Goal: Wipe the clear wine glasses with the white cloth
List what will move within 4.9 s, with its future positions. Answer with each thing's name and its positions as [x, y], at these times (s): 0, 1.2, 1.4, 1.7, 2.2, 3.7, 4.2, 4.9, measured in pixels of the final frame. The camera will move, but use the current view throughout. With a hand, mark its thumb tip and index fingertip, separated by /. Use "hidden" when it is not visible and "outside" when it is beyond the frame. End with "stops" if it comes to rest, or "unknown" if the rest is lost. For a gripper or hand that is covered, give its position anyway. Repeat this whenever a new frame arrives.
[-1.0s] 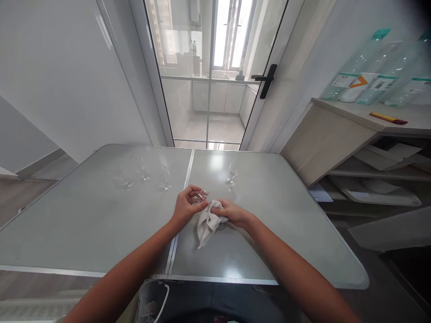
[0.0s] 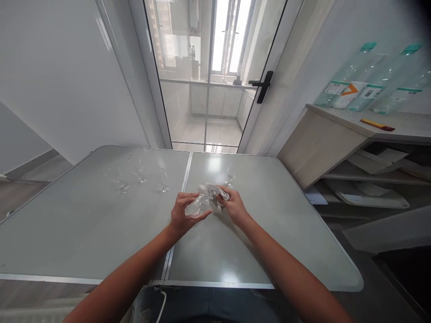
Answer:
white cloth: [213, 196] [218, 211] hidden hidden hidden [214, 208] stops
clear wine glass: [199, 205] [196, 198] [199, 199] [209, 194] [253, 180] stops
clear wine glass: [162, 181] [162, 181] [162, 181] [162, 181] [162, 181] [210, 208] [210, 205] [213, 208]
left hand: [207, 214]/[193, 201] [203, 202]/[195, 187] [206, 202]/[197, 183] [205, 200]/[196, 182] [167, 184]/[150, 182] [205, 213]/[205, 202] [205, 210]/[204, 199] [209, 218]/[206, 214]
right hand: [216, 195]/[213, 189] [222, 213]/[207, 201] [217, 225]/[199, 211] [219, 221]/[210, 212] [248, 202]/[249, 189] [219, 214]/[215, 185] [220, 209]/[213, 186] [221, 211]/[212, 191]

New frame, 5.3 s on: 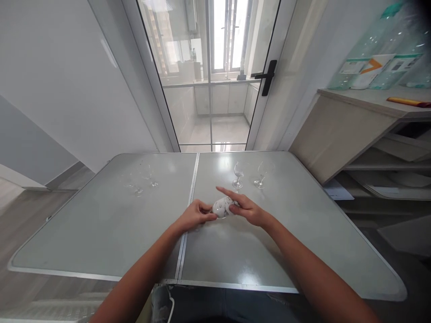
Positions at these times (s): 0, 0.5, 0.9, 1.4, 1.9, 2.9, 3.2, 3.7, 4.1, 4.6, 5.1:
white cloth: [224, 207] [221, 201] [227, 209] [231, 203] [222, 192] [223, 195] [220, 188] [213, 202] [228, 212] [213, 196] [215, 197]
clear wine glass: [219, 208] [217, 204] [222, 212] [224, 211] [212, 194] [215, 198] [208, 194] [211, 206] [227, 218] [213, 194] [220, 195]
left hand: [217, 217]/[208, 220] [216, 211]/[214, 208] [219, 218]/[208, 225] [215, 214]/[208, 223] [207, 196]/[213, 207] [217, 208]/[215, 216] [208, 197]/[207, 210] [212, 216]/[210, 220] [219, 224]/[221, 218] [216, 206]/[214, 216] [211, 206]/[215, 205]
right hand: [229, 209]/[218, 190] [227, 194]/[223, 180] [232, 215]/[219, 192] [237, 206]/[226, 187] [227, 196]/[221, 182] [230, 189]/[222, 192] [217, 203]/[218, 182] [215, 208]/[209, 206] [224, 207]/[227, 213] [219, 196]/[212, 191] [220, 197]/[218, 195]

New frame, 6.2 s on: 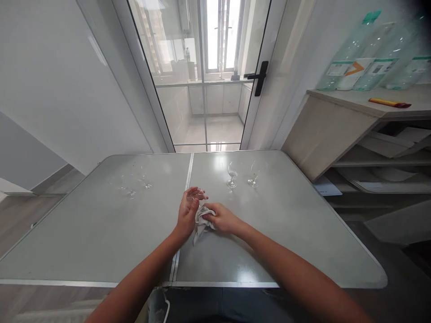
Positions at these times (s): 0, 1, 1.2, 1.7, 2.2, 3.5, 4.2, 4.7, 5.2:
white cloth: [203, 221] [207, 217] [209, 207] [217, 199] [225, 201] [237, 212] [274, 216] [267, 207] [246, 224]
clear wine glass: [198, 201] [202, 201] [203, 198] [199, 199] [208, 203] [204, 199] [263, 182] [285, 173] [281, 174]
left hand: [196, 199]/[197, 190] [194, 199]/[198, 187] [202, 202]/[200, 188] [200, 209]/[193, 190] [208, 214]/[202, 194] [205, 202]/[197, 187] [200, 196]/[201, 193] [201, 196]/[203, 195] [152, 187]/[152, 182]
right hand: [205, 217]/[203, 218] [208, 213]/[207, 215] [215, 206]/[210, 208] [220, 189]/[214, 193] [218, 196]/[220, 195] [219, 224]/[204, 210] [251, 210]/[250, 202] [267, 194]/[274, 182] [241, 207]/[243, 209]

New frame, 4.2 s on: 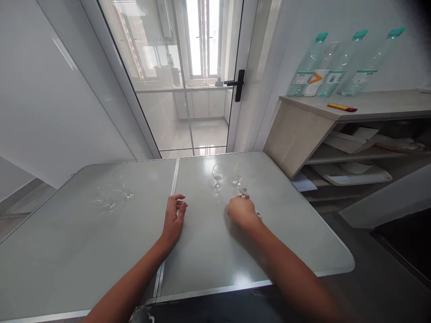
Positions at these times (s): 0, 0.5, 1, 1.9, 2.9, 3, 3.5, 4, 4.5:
white cloth: [257, 215] [251, 207] [232, 226] [210, 209] [194, 191] [194, 203] [197, 208] [199, 211] [200, 212]
clear wine glass: [243, 184] [263, 174] stops
clear wine glass: [125, 188] [125, 188] [125, 188] [132, 192] [187, 200] [189, 204] [193, 210] [195, 214] [197, 214]
left hand: [183, 202]/[185, 199] [184, 202]/[187, 201] [131, 197]/[132, 192] [138, 193]/[132, 190] [187, 210]/[183, 195] [190, 215]/[188, 199] [197, 218]/[189, 206] [197, 220]/[194, 211] [195, 217]/[196, 221]
right hand: [236, 212]/[235, 204] [250, 195]/[257, 183] [226, 210]/[229, 211] [213, 211]/[210, 202] [197, 215]/[198, 199] [196, 219]/[195, 200] [204, 198]/[197, 191] [203, 200]/[197, 191] [204, 204]/[194, 196]

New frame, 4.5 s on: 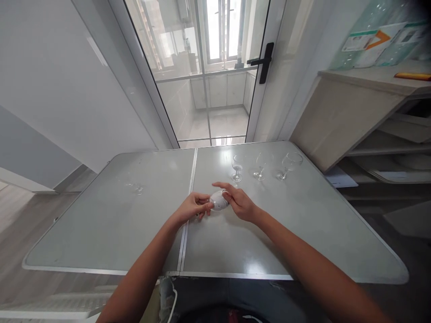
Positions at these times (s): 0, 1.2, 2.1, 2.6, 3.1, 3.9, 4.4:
white cloth: [220, 200] [222, 196] [226, 190] [229, 188] [213, 183] [233, 189] [226, 193]
clear wine glass: [215, 202] [217, 199] [223, 192] [223, 193] [215, 193] [230, 198] [225, 197]
left hand: [214, 205]/[215, 209] [216, 201]/[205, 207] [218, 197]/[217, 200] [216, 197]/[219, 207] [209, 197]/[209, 200] [222, 205]/[220, 203] [222, 200]/[214, 211]
right hand: [224, 193]/[214, 184] [228, 186]/[218, 181] [232, 182]/[224, 176] [235, 181]/[228, 177] [221, 199]/[211, 193] [231, 190]/[227, 192] [225, 197]/[222, 194]

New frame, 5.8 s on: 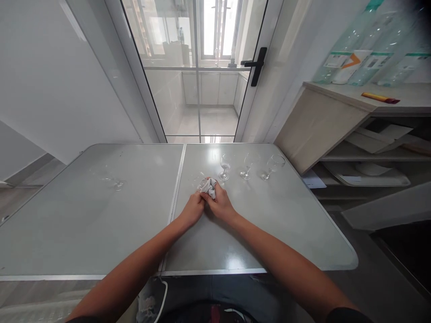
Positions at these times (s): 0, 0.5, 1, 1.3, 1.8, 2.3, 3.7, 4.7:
white cloth: [208, 188] [221, 182] [210, 202] [206, 193] [204, 194] [214, 188] [214, 192] [241, 211]
clear wine glass: [206, 187] [210, 184] [198, 188] [193, 187] [192, 191] [193, 189] [199, 196] [223, 187]
left hand: [205, 195]/[211, 198] [202, 188]/[204, 184] [204, 187]/[199, 181] [198, 183]/[193, 180] [201, 190]/[193, 182] [197, 187]/[190, 180] [207, 200]/[201, 186] [209, 191]/[196, 174]
right hand: [203, 193]/[205, 181] [219, 188]/[215, 177] [206, 197]/[204, 197] [206, 200]/[201, 193] [206, 199]/[204, 186] [211, 192]/[207, 186] [207, 193]/[211, 193] [220, 211]/[217, 197]

